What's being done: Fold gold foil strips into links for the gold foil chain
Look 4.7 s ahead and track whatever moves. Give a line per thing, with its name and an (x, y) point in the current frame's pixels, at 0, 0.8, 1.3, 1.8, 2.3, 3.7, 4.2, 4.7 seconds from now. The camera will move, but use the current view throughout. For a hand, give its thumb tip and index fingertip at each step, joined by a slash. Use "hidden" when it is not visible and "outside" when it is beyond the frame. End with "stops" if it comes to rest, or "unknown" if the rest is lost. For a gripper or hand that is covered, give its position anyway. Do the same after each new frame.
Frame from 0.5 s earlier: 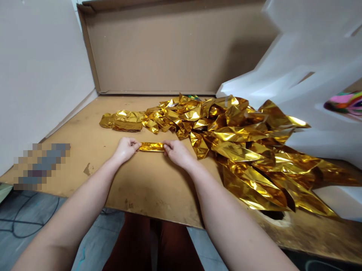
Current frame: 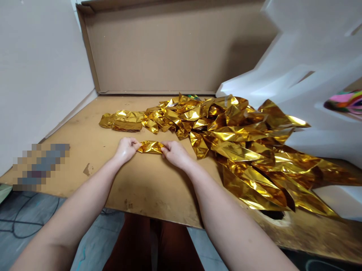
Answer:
folded gold foil strip: (150, 148) (150, 145) (149, 145) (147, 146) (146, 145) (169, 115) hidden hidden
left hand: (142, 144)/(139, 148) (141, 141)/(139, 145) (143, 139)/(140, 145) (140, 137)/(139, 142) (140, 137)/(138, 144) (134, 127)/(139, 135) (133, 127)/(138, 134) (121, 123)/(126, 129)
right hand: (162, 149)/(158, 154) (160, 145)/(157, 153) (159, 144)/(156, 152) (156, 144)/(151, 146) (155, 145)/(149, 142) (172, 123)/(171, 119) (159, 119)/(158, 115) (134, 128)/(132, 129)

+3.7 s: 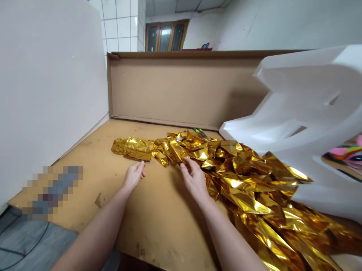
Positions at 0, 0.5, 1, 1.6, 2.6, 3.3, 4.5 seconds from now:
gold foil sheet with white back: (137, 153) (137, 153) (137, 153) (139, 150) (164, 180) (161, 177) (171, 184)
left hand: (144, 160)/(147, 167) (143, 159)/(146, 165) (132, 153)/(136, 159) (130, 154)/(134, 158) (153, 173)/(151, 169) (144, 158)/(146, 164) (160, 189)/(157, 177)
right hand: (180, 162)/(179, 157) (168, 156)/(166, 151) (142, 158)/(140, 158) (142, 158)/(140, 159) (176, 176)/(172, 174) (176, 181)/(169, 173) (181, 170)/(184, 172)

